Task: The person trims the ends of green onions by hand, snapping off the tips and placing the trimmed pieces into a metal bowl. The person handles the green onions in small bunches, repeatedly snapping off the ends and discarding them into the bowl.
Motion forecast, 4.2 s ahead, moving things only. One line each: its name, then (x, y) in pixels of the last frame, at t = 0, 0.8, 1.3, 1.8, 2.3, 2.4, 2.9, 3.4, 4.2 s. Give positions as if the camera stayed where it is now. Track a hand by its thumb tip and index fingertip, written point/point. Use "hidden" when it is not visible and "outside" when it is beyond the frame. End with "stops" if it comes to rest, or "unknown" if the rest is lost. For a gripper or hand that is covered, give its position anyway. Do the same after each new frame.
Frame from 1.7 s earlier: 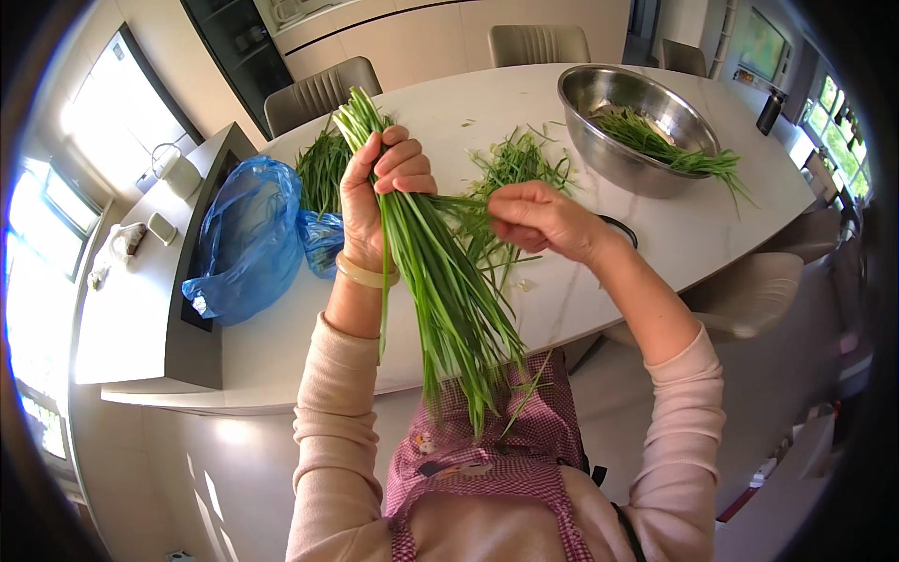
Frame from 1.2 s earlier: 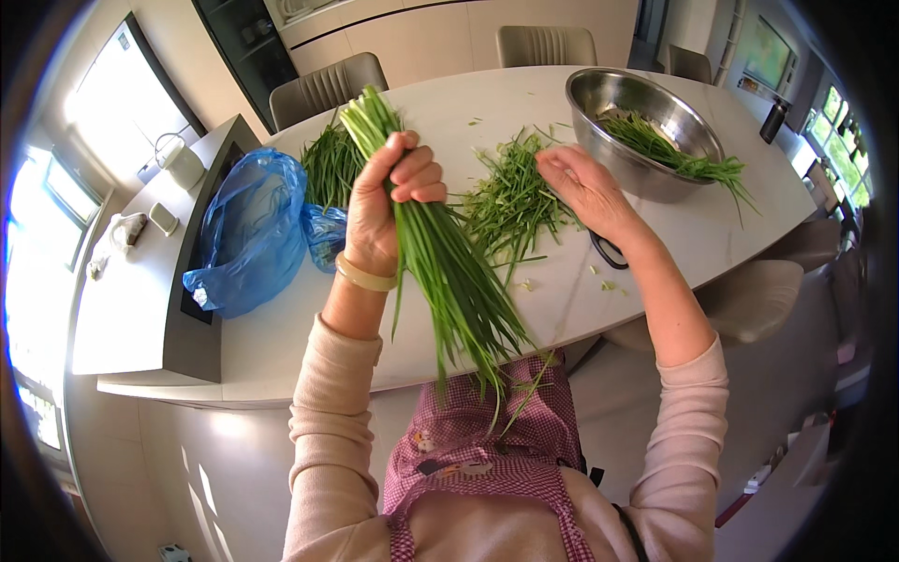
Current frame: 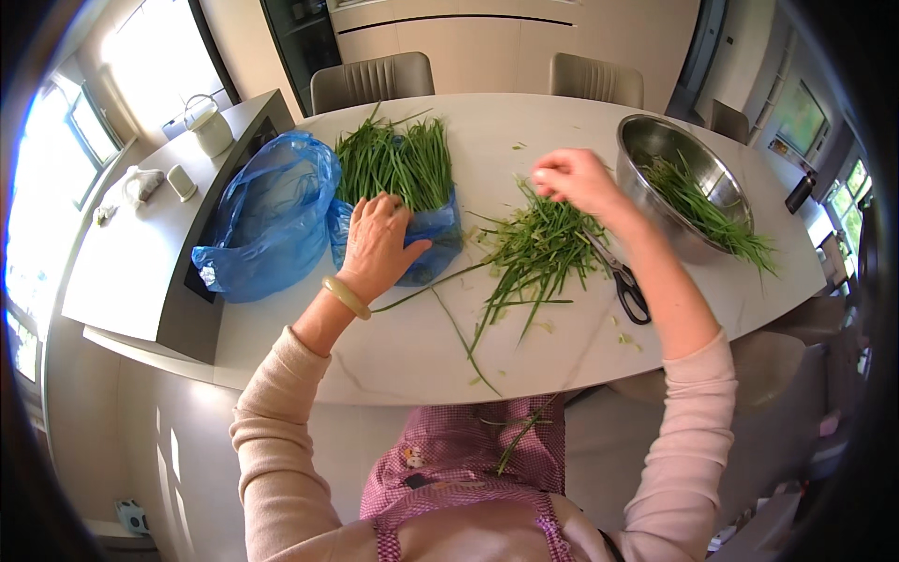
thick bunch of green onions: hidden hidden hidden (420, 171) (418, 166) (421, 158) (425, 158) (433, 162) (437, 182)
left hand: (423, 239)/(417, 209) (410, 265)/(417, 256) (416, 273)/(421, 264) (396, 242)/(380, 221) (412, 252)/(396, 233) (414, 255)/(398, 235) (413, 256)/(403, 238) (412, 256)/(403, 240) (430, 289)/(440, 264)
right hand: (539, 171)/(535, 172) (441, 189)/(459, 188) (376, 193)/(406, 185) (419, 171)/(429, 165) (420, 194)/(434, 174) (430, 180)/(439, 173) (444, 173)/(452, 163) (449, 191)/(466, 169) (440, 205)/(447, 198)

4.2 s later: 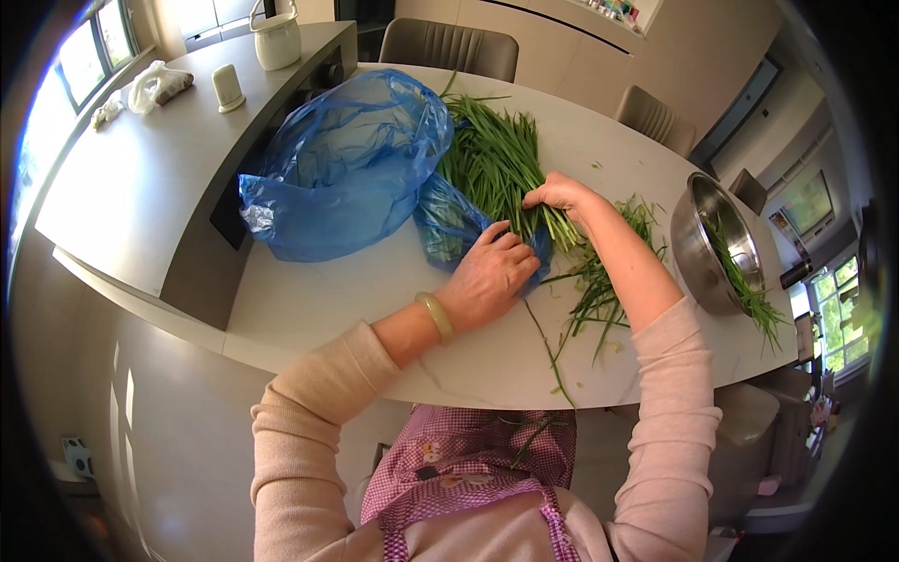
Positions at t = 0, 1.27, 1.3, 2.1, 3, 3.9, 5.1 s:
thick bunch of green onions: (523, 176) (535, 162) (538, 162) (575, 155) (620, 165) (634, 319) (555, 306)
left hand: (512, 288)/(531, 266) (538, 274)/(537, 235) (537, 274)/(537, 235) (626, 214)/(616, 197) (648, 273)/(633, 237) (470, 179)/(462, 157) (587, 264)/(587, 266)
right hand: (523, 201)/(525, 194) (551, 183)/(542, 190) (553, 185)/(541, 191) (579, 272)/(584, 224) (560, 298)/(559, 261) (671, 279)/(680, 278) (603, 243)/(596, 255)

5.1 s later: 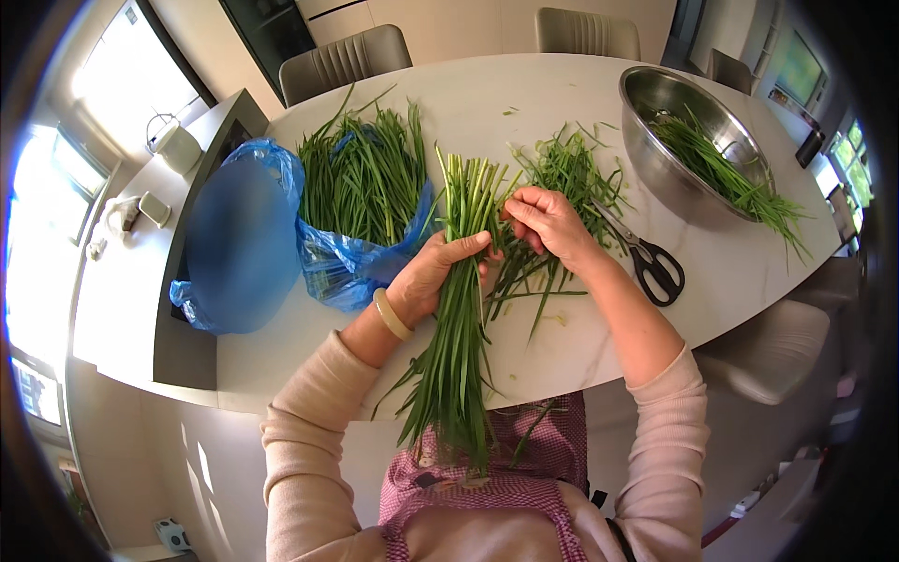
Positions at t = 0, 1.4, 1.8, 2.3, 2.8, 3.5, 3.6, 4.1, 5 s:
thick bunch of green onions: (462, 295) (455, 308) (455, 311) (457, 311) stops
left hand: (485, 236)/(493, 236) (488, 253)/(491, 251) (490, 252)/(495, 248) (488, 258)/(492, 252) (481, 248)/(484, 242) (496, 249)/(500, 244) stops
right hand: (509, 202)/(508, 217) (530, 183)/(529, 201) (507, 214)/(510, 225) (508, 214)/(509, 214) (523, 212)/(524, 214) (511, 208)/(513, 223) (513, 208)/(512, 224) (513, 207)/(513, 218) (529, 180)/(521, 190)

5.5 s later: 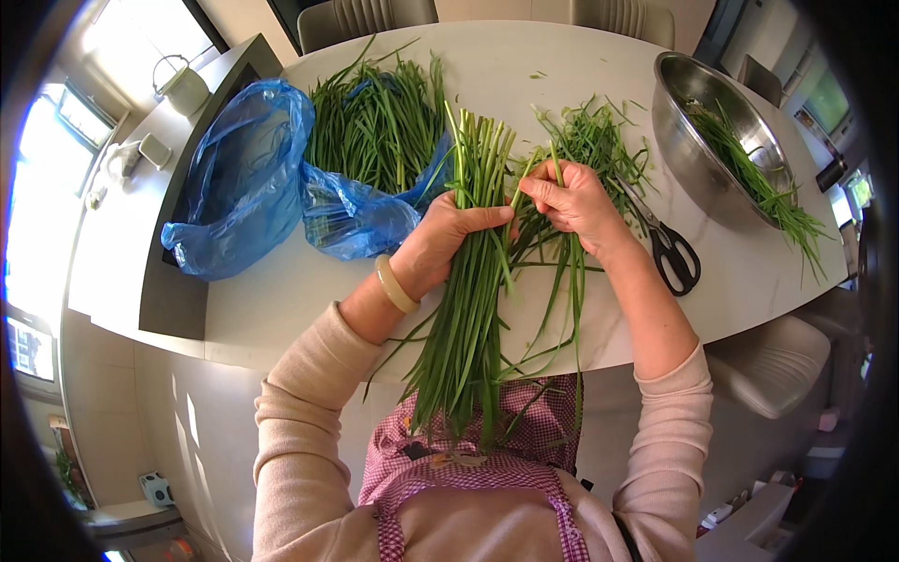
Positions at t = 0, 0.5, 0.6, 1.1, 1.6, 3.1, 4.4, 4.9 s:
right hand: (526, 179)/(535, 190) (520, 191)/(528, 199) (533, 185)/(538, 192) (523, 184)/(523, 188) (519, 182)/(518, 189) (524, 180)/(531, 192) (568, 148)/(563, 158) (570, 140)/(559, 149)

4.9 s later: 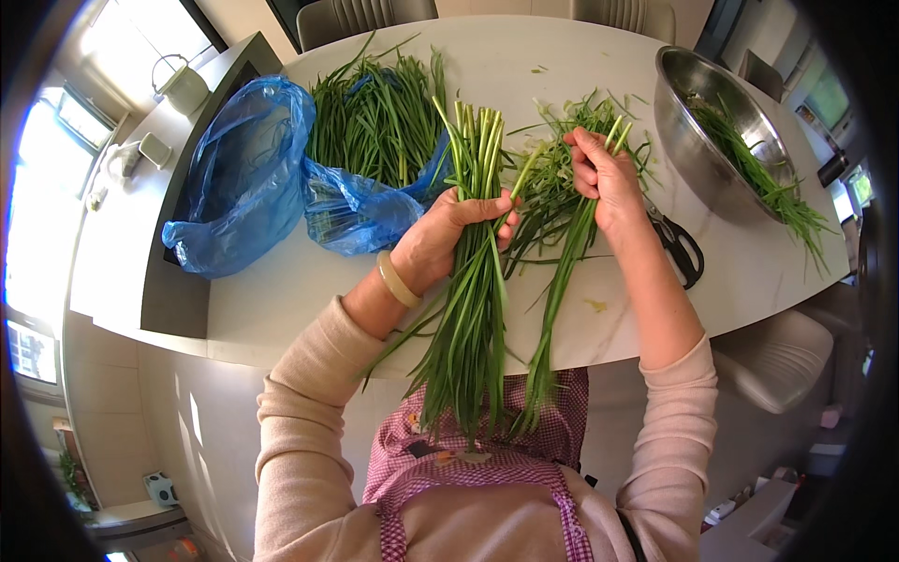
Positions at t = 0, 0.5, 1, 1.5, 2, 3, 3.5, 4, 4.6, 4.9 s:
thin bunch of green onions: (572, 257) (561, 266) (565, 262) (571, 266) (599, 255) (573, 268) (573, 269) (599, 259) (572, 264) (571, 263)
left hand: (507, 198)/(514, 200) (500, 193)/(512, 195) (524, 211)/(523, 207) (512, 203)/(513, 198) (508, 201)/(505, 198) (510, 203)/(509, 202) (508, 205)/(509, 204) (505, 199)/(507, 200) (504, 197)/(505, 198) (514, 205)/(522, 204)
right hand: (570, 133)/(559, 143) (553, 144)/(547, 165) (548, 145)/(543, 165) (535, 158)/(541, 172) (576, 136)/(579, 142) (536, 163)/(533, 166) (522, 173)/(523, 187) (583, 133)/(576, 144) (538, 155)/(537, 174) (557, 140)/(546, 156)

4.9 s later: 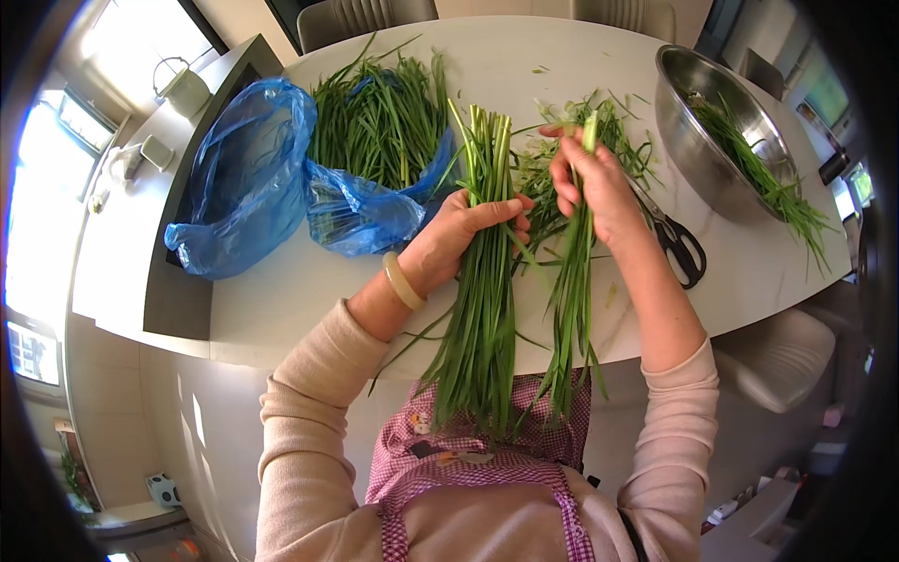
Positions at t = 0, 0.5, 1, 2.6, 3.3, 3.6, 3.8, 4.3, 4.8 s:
thin bunch of green onions: (575, 264) (592, 261) (590, 271) (587, 270) (585, 269) (590, 266) (595, 260) (591, 259) (601, 258)
left hand: (518, 206)/(526, 205) (512, 209)/(513, 206) (512, 208)/(509, 205) (511, 203)/(512, 196) (512, 203)/(514, 190) (511, 203)/(508, 198) (506, 202)/(508, 199) (522, 203)/(527, 197) (515, 198)/(517, 194)
right hand: (561, 141)/(549, 157) (581, 133)/(586, 137) (525, 186)/(531, 191) (542, 159)/(536, 166) (534, 167)/(543, 179) (557, 154)/(561, 161) (595, 127)/(597, 133) (568, 144)/(567, 158) (578, 134)/(573, 126)

